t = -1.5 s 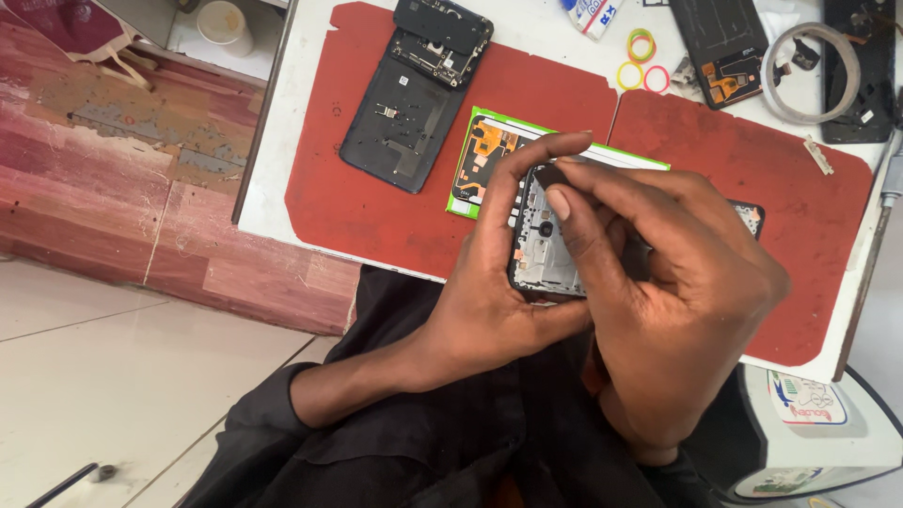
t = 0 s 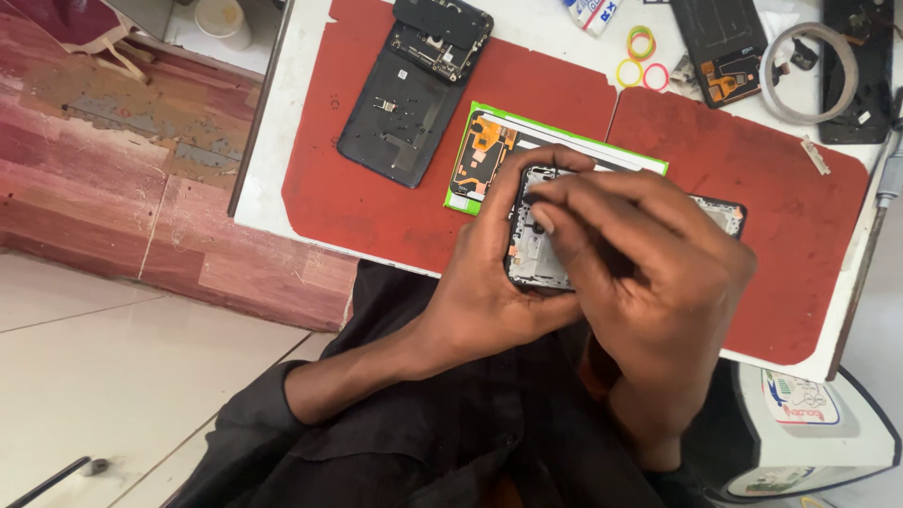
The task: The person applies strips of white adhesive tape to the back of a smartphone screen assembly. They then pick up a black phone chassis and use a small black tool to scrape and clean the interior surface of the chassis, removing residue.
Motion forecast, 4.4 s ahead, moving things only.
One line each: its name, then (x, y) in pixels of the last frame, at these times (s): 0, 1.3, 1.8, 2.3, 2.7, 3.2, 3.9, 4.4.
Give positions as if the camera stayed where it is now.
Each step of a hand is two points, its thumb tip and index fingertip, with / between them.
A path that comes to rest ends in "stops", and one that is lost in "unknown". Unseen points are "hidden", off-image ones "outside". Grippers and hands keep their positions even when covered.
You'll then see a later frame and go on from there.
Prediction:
black phone chassis with silver interior: (624, 244) (600, 241) (595, 242) (589, 243) (606, 246) (609, 252) (605, 250) (593, 237)
small flat black scraping tool: (535, 199) (510, 238) (505, 240) (517, 221) (527, 205) (541, 184) (533, 181) hidden
left hand: (596, 289)/(563, 159) (570, 297)/(566, 173) (565, 293)/(556, 180) (565, 304)/(551, 184) (579, 309)/(565, 188) (582, 308)/(562, 186) (575, 304)/(556, 182) (575, 296)/(559, 168)
right hand: (542, 207)/(558, 176) (516, 253)/(532, 219) (513, 254)/(525, 221) (513, 278)/(500, 248) (561, 236)/(576, 201) (551, 196)/(572, 164) (538, 195)/(554, 167) (520, 256)/(520, 221)

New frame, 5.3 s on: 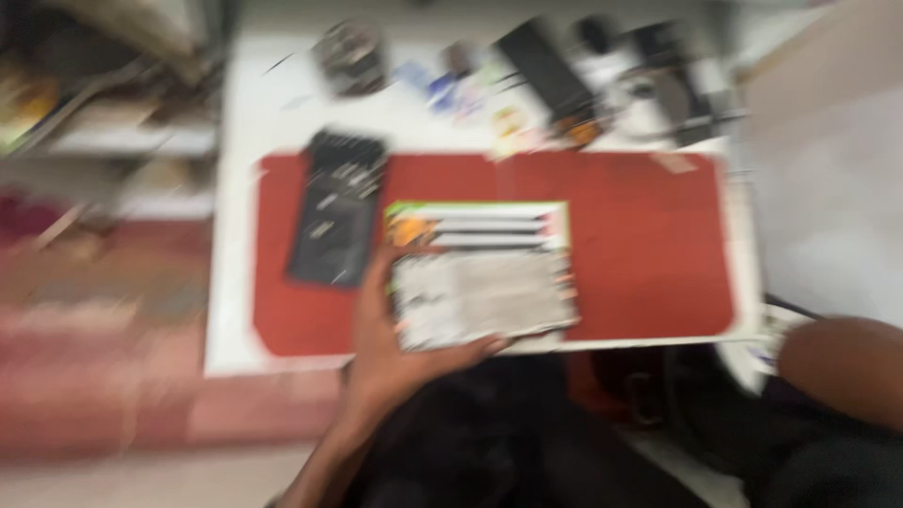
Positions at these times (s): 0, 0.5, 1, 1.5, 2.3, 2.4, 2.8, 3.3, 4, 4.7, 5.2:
black phone chassis with silver interior: (483, 298) (489, 315) (533, 249) (524, 250) (510, 251) (505, 245) (497, 238) (512, 235) (508, 238) (515, 249) (506, 261)
small flat black scraping tool: hidden hidden hidden (523, 202) (503, 227) (510, 218) (481, 198) (445, 209) (437, 211) hidden hidden
left hand: (495, 348)/(434, 256) (503, 357)/(450, 265) (554, 297)/(497, 205) (542, 290)/(487, 205) (523, 289)/(467, 203) (524, 291)/(465, 202) (517, 282)/(467, 194) (515, 289)/(470, 201) (507, 288)/(463, 202) (497, 305)/(475, 213) (509, 318)/(491, 219)
right hand: outside outside (586, 250)/(575, 240) (534, 215)/(530, 191) (511, 240)/(511, 211) (520, 235)/(519, 206) (491, 222)/(491, 191) (461, 225)/(465, 191) (452, 226)/(458, 197) (457, 289)/(446, 261) (525, 259)/(515, 243)

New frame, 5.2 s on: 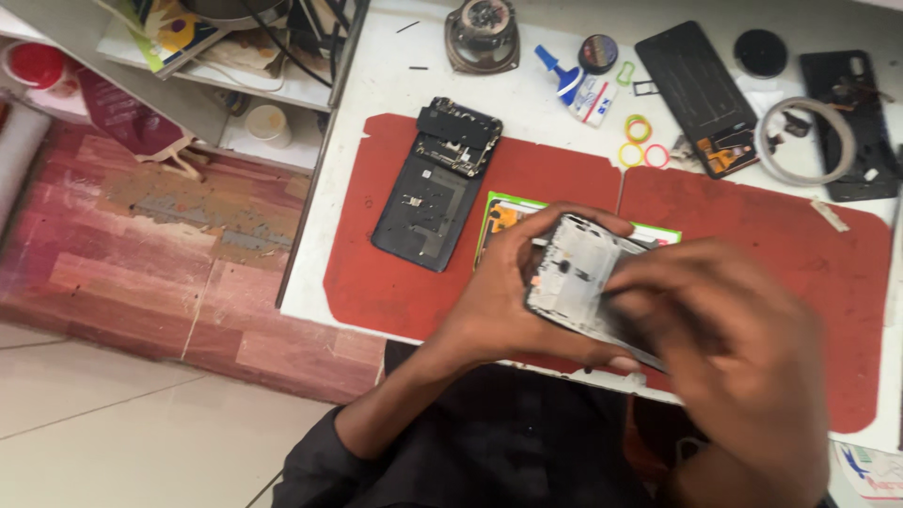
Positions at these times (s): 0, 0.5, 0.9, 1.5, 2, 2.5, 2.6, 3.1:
black phone chassis with silver interior: (621, 296) (617, 268) (592, 243) (618, 294) (623, 305) (618, 308) stops
small flat black scraping tool: hidden (714, 256) (679, 284) (744, 251) (739, 264) (626, 233) stops
left hand: (612, 361)/(612, 244) (598, 318)/(593, 215) (521, 260)/(619, 244) (517, 274)/(658, 298) (528, 292)/(636, 283) (537, 297)/(576, 211) (539, 296)/(578, 212) (545, 299)/(586, 216)
right hand: (642, 298)/(636, 278) (701, 261)/(720, 252) (679, 294)/(696, 289) (735, 269)/(764, 264) (721, 281)/(763, 279) (619, 241)/(666, 224) (616, 238)/(659, 224) (616, 244)/(653, 224)

